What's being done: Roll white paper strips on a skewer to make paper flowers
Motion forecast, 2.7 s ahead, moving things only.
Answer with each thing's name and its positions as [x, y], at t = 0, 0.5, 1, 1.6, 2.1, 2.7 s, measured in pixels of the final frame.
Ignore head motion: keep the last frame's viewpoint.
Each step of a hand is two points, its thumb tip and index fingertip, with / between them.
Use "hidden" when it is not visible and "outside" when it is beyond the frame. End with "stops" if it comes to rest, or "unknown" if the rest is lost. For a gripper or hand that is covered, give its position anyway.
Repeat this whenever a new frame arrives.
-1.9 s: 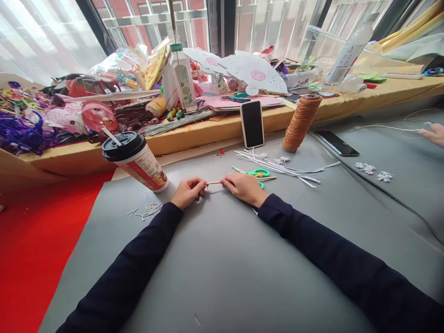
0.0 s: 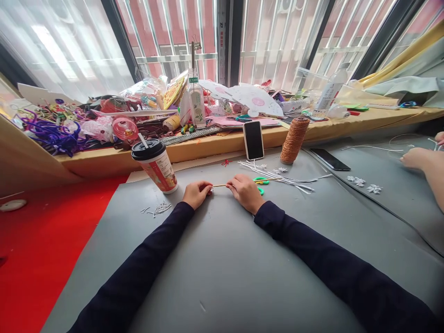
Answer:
wooden skewer: [247, 183] [247, 182] [250, 184] [249, 185] [247, 185] [246, 198]
rolled white paper strip flower: [210, 190] [209, 186] [218, 186] stops
right hand: [229, 185]/[229, 186] [231, 183]/[230, 184] [224, 185]/[220, 185] [221, 189]/[218, 190] [220, 188]/[218, 191] [222, 190]/[218, 187]

